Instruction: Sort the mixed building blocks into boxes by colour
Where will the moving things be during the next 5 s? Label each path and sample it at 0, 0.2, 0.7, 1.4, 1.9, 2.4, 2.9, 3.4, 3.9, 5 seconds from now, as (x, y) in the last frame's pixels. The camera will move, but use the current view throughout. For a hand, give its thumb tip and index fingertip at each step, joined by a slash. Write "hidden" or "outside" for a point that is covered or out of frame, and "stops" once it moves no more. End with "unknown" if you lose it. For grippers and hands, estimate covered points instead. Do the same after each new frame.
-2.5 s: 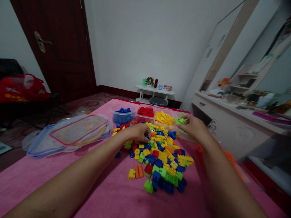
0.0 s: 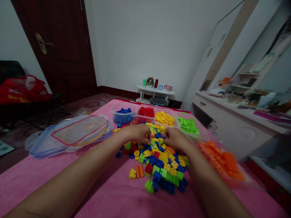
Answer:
handful of blue blocks: hidden hidden hidden (147, 129) (143, 125) (147, 128) (151, 130) (130, 100) hidden hidden
left hand: (148, 143)/(149, 142) (144, 148)/(151, 144) (146, 145)/(149, 144) (151, 124)/(156, 126) (151, 118)/(148, 121) unknown
right hand: (167, 140)/(164, 138) (165, 138)/(158, 131) (161, 138)/(154, 133) (160, 124)/(157, 123) (158, 135)/(156, 133) (167, 139)/(165, 135) (156, 126)/(155, 119) (179, 116)/(177, 115) (174, 136)/(168, 130) (165, 132)/(162, 130)

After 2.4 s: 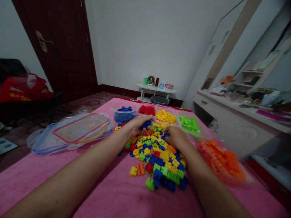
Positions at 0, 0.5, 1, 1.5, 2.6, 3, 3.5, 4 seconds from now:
handful of blue blocks: (148, 126) (152, 129) (130, 99) hidden hidden hidden hidden hidden
right hand: (167, 138)/(165, 134) (157, 124)/(156, 117) (180, 114)/(178, 114) (175, 134)/(169, 129) (166, 131)/(163, 128) (170, 139)/(169, 137) (172, 135)/(170, 133) (170, 138)/(174, 138)

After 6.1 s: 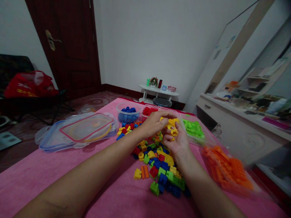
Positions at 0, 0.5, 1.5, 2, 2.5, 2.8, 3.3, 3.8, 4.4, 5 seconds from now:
handful of orange blocks: hidden hidden (155, 116) (151, 115) hidden hidden hidden hidden (141, 116) (140, 116)
left hand: (167, 121)/(177, 118) (154, 133)/(155, 128) (158, 119)/(156, 116) (157, 119)/(156, 116) unknown

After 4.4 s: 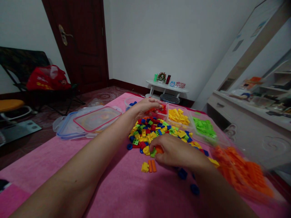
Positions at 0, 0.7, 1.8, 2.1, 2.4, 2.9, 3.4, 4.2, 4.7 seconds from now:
pile of mixed building blocks: (154, 136) (154, 136) (154, 136) (154, 136) (154, 136) (154, 136) (154, 136) (165, 149) (163, 148)
handful of orange blocks: (150, 111) (149, 110) (171, 125) (178, 129) (224, 115) hidden hidden hidden hidden
left hand: (163, 108)/(163, 105) (160, 103)/(160, 103) (178, 107)/(177, 113) (187, 115)/(186, 122) (175, 103)/(178, 108) (166, 111)/(167, 115) (173, 129)/(178, 126) (171, 116)/(170, 120) (169, 115)/(169, 118)
right hand: (160, 154)/(152, 153) (157, 164)/(152, 164) (174, 114)/(167, 117) unknown

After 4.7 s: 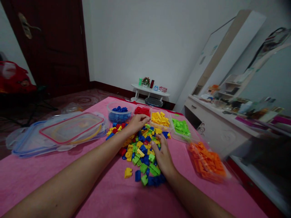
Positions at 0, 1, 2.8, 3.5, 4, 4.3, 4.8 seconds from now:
left hand: (150, 118)/(150, 122) (141, 140)/(143, 136) (145, 109)/(146, 111) (147, 119)/(147, 119) (148, 135)/(149, 134) (147, 129)/(148, 127) (144, 132)/(145, 132)

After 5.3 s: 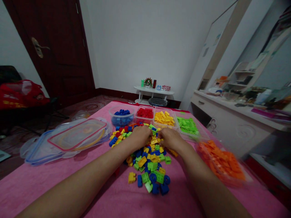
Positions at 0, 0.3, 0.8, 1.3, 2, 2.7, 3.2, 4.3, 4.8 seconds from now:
handful of yellow blocks: hidden (161, 132) (159, 126) hidden hidden hidden hidden hidden hidden
left hand: (148, 137)/(151, 136) (154, 136)/(154, 133) (157, 123)/(156, 124) (156, 123)/(155, 127) (155, 117)/(158, 121) (148, 134)/(150, 133) (143, 141)/(149, 138) (155, 127)/(160, 117) (155, 130)/(159, 124)
right hand: (162, 144)/(160, 139) (159, 137)/(157, 129) (159, 125)/(159, 123) (171, 116)/(173, 111) (158, 134)/(156, 132) (155, 139)/(151, 133) (162, 148)/(160, 146) (157, 123)/(157, 121) (186, 111)/(181, 111)

